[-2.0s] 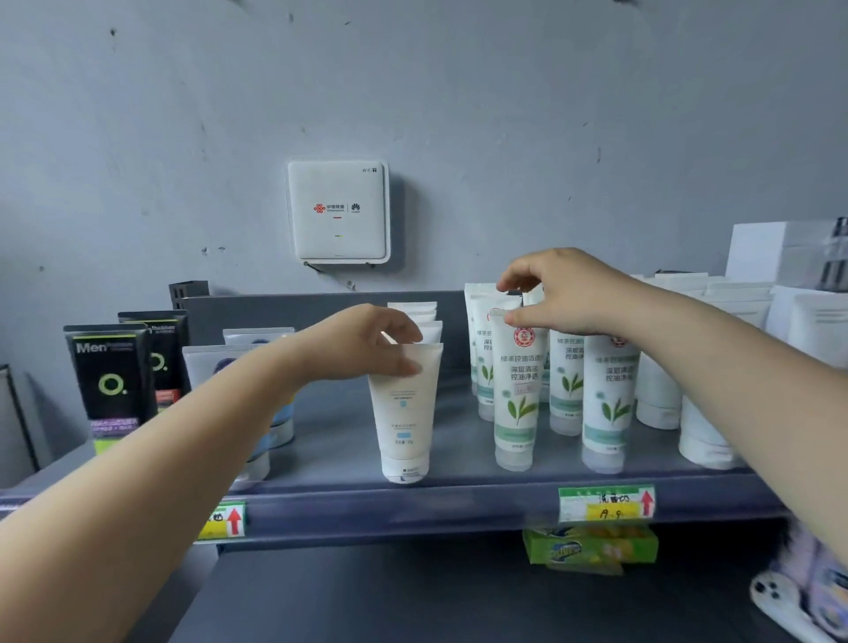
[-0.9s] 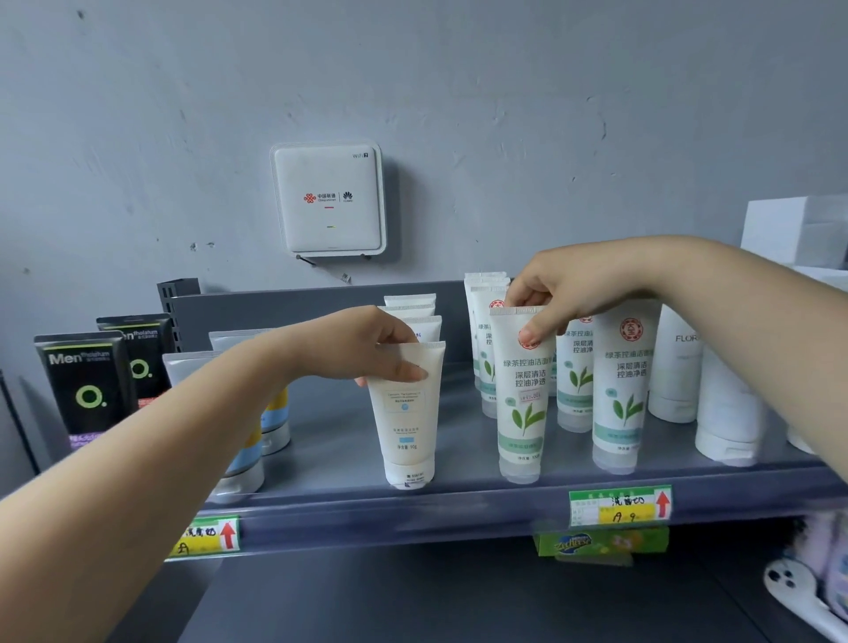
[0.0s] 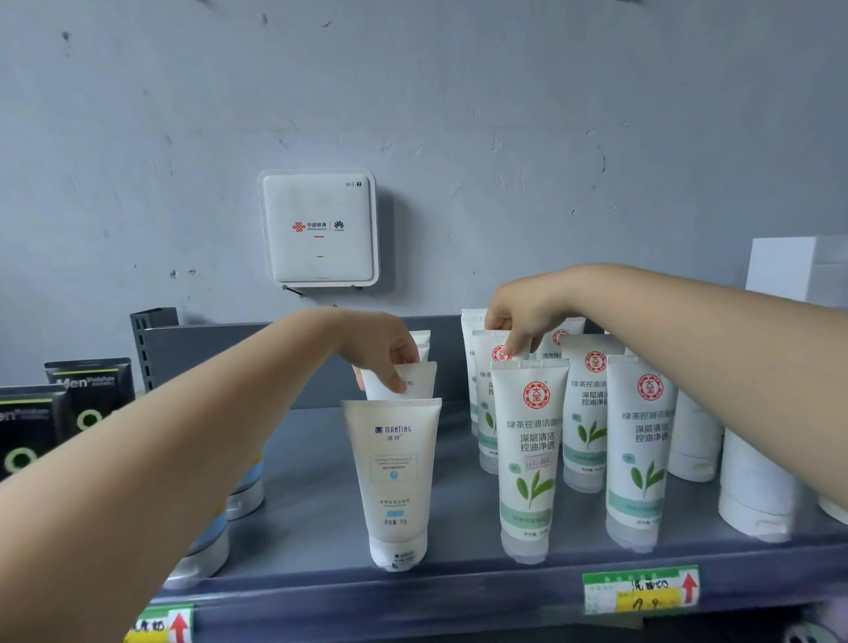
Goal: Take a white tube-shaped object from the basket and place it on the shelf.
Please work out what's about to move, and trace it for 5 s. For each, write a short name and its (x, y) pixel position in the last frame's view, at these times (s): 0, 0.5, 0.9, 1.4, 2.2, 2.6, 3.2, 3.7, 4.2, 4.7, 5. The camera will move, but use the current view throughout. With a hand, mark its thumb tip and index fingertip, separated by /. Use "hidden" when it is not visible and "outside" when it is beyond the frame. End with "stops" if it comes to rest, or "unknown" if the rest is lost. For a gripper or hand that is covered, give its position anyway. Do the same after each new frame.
white Manting tube: (408, 383) (413, 385) (411, 384) (399, 413) stops
white Manting tube: (407, 355) (407, 355) (407, 355) (407, 355) (398, 360) (400, 363) (398, 367) (397, 370) (398, 373) (396, 399) (396, 399)
green tea cleanser tube: (485, 403) (489, 412) (490, 413) (504, 406) stops
green tea cleanser tube: hidden hidden hidden hidden hidden (467, 353) (467, 353) (467, 353) (467, 353) (467, 353) (477, 328)
left hand: (408, 389)/(414, 384) (406, 394)/(419, 392) (407, 394)/(417, 391) (410, 325)/(412, 318) (404, 357)/(414, 356) (407, 360)/(417, 359) (408, 365)/(418, 363) (406, 365)/(416, 364) (405, 366)/(417, 366) (415, 321)/(416, 312) (403, 344)/(413, 344)
right hand: (507, 354)/(507, 356) (513, 363)/(502, 371) (517, 366)/(507, 368) (490, 305)/(487, 306) (491, 329)/(477, 330) (496, 333)/(480, 336) (496, 334)/(480, 336) (497, 335)/(481, 335) (497, 337)/(482, 335) (484, 299)/(479, 296) (486, 314)/(476, 308)

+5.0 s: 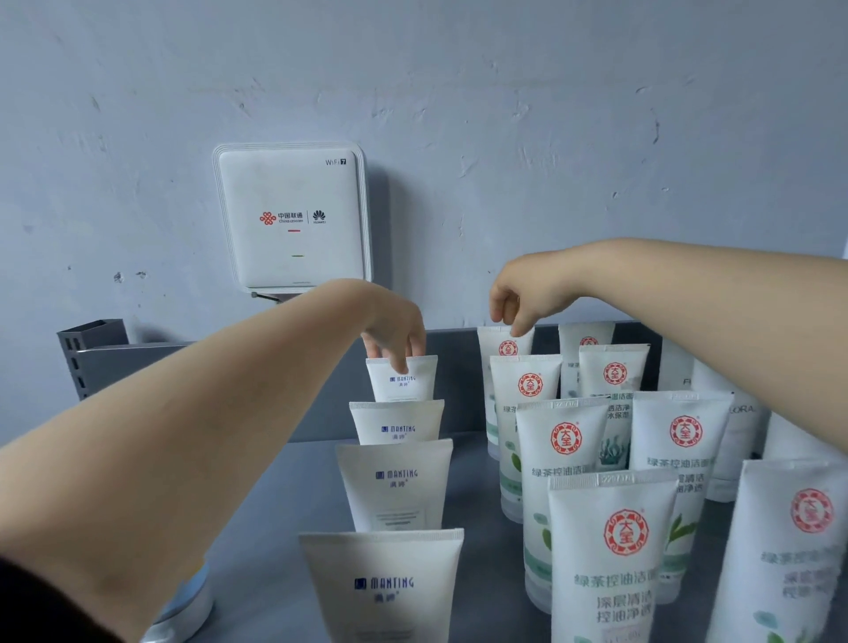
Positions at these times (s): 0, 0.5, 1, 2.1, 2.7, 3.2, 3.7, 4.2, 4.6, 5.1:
white Manting tube: (401, 381) (397, 387) (398, 388) hidden (423, 388) stops
green tea cleanser tube: (610, 577) (610, 577) (610, 577) (558, 586) (559, 579) stops
green tea cleanser tube: (543, 464) (543, 464) (543, 464) (543, 464) (543, 464) (549, 400) (571, 413) (580, 417) (583, 435) (583, 435)
green tea cleanser tube: (509, 427) (509, 427) (509, 427) (509, 427) (509, 427) (509, 427) (509, 427) (509, 427) (509, 427) (520, 368)
green tea cleanser tube: (498, 354) (497, 354) (500, 352) hidden hidden hidden hidden hidden (673, 385) (673, 385)
green tea cleanser tube: (788, 563) (788, 563) (788, 563) (754, 585) (761, 581) stops
green tea cleanser tube: (684, 464) (684, 464) (684, 464) (684, 464) (684, 464) (652, 476) (675, 483) (678, 462) (711, 428) (711, 428)
left hand: (403, 372)/(415, 369) (399, 374)/(418, 377) (400, 377)/(417, 380) (667, 496)/(652, 455) (626, 436)/(646, 434) (558, 435)/(558, 423) (564, 448)/(582, 443) (554, 436)/(568, 437) (542, 338)/(538, 330) (520, 378)/(522, 374)
right hand: (510, 335)/(496, 323) (511, 333)/(498, 336) (519, 340)/(506, 343) (780, 521)/(752, 502) (760, 449)/(738, 445) (674, 428)/(656, 425) (697, 446)/(676, 449) (688, 426)/(663, 419) (621, 353)/(601, 338) (620, 380)/(608, 375)

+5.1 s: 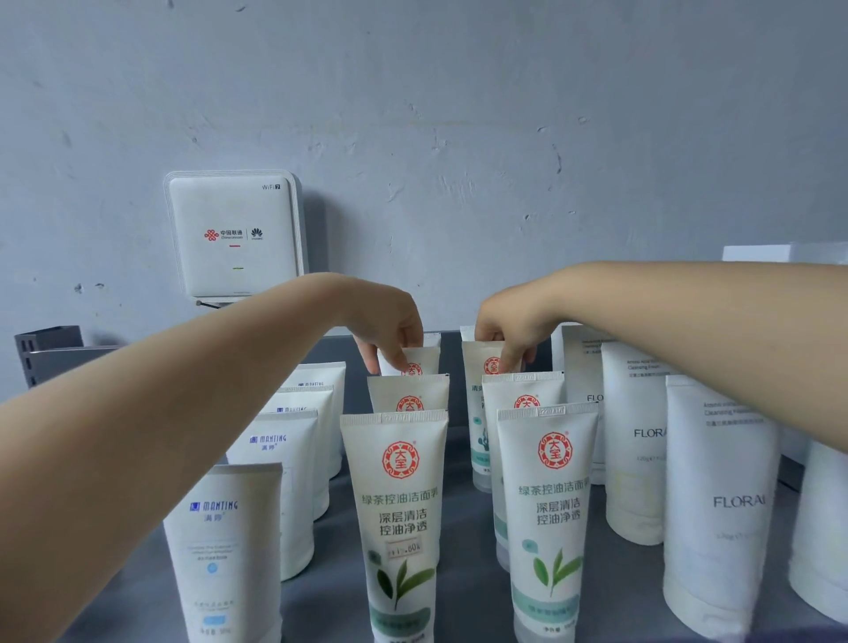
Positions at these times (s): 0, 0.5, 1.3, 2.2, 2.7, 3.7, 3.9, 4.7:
white and green cleanser tube: (477, 378) (483, 365) (501, 364) stops
white and green cleanser tube: (468, 334) (468, 334) (468, 334) (476, 338) (481, 339) (536, 394) stops
white Floral oil control tube: (822, 530) (822, 530) (822, 530) (822, 530) (822, 530) (822, 530) (822, 530) (811, 485)
left hand: (408, 369)/(415, 367) (411, 370)/(424, 368) (422, 312)/(424, 313) (419, 351)/(428, 347) (422, 352)/(429, 345) (460, 286)/(455, 292) (595, 285)/(589, 282) (749, 410)/(741, 394)
right hand: (498, 372)/(489, 367) (509, 379)/(500, 378) (493, 314)/(494, 311) (488, 348)/(479, 347) (488, 350)/(478, 348) (543, 283)/(527, 282) (645, 290)/(624, 285) outside

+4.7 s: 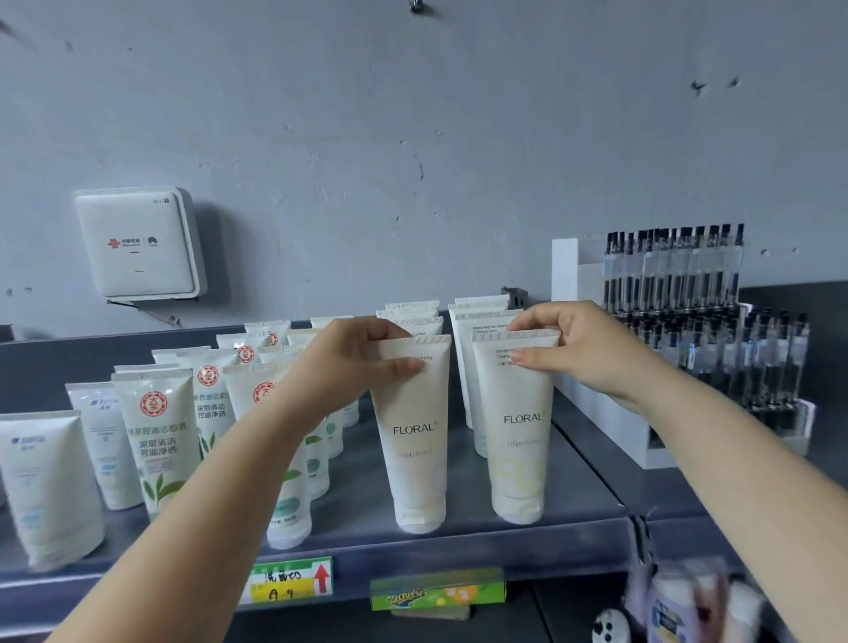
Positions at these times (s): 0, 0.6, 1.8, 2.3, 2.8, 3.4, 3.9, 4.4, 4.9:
white Floral tube: (424, 326) (424, 326) (419, 334) (418, 332) (407, 333) stops
white Floral tube: (470, 378) (470, 378) (472, 362) (471, 358) (481, 337) stops
white Floral tube: (460, 345) (460, 345) (460, 345) (460, 345) (460, 345) (460, 311) (468, 311) (473, 312) (488, 322)
left hand: (423, 365)/(418, 353) (418, 363)/(417, 352) (410, 342)/(426, 336) (412, 343)/(429, 337) (421, 292)/(429, 293) (404, 329)/(413, 329) (405, 329)/(421, 328) (413, 320)/(421, 319) (416, 310)/(423, 309)
right hand: (504, 359)/(501, 338) (503, 356)/(498, 339) (486, 338)/(489, 342) (485, 338)/(489, 345) (469, 298)/(467, 301) (480, 326)/(474, 327) (487, 328)/(482, 331) (480, 319)/(475, 320) (481, 310)/(476, 309)

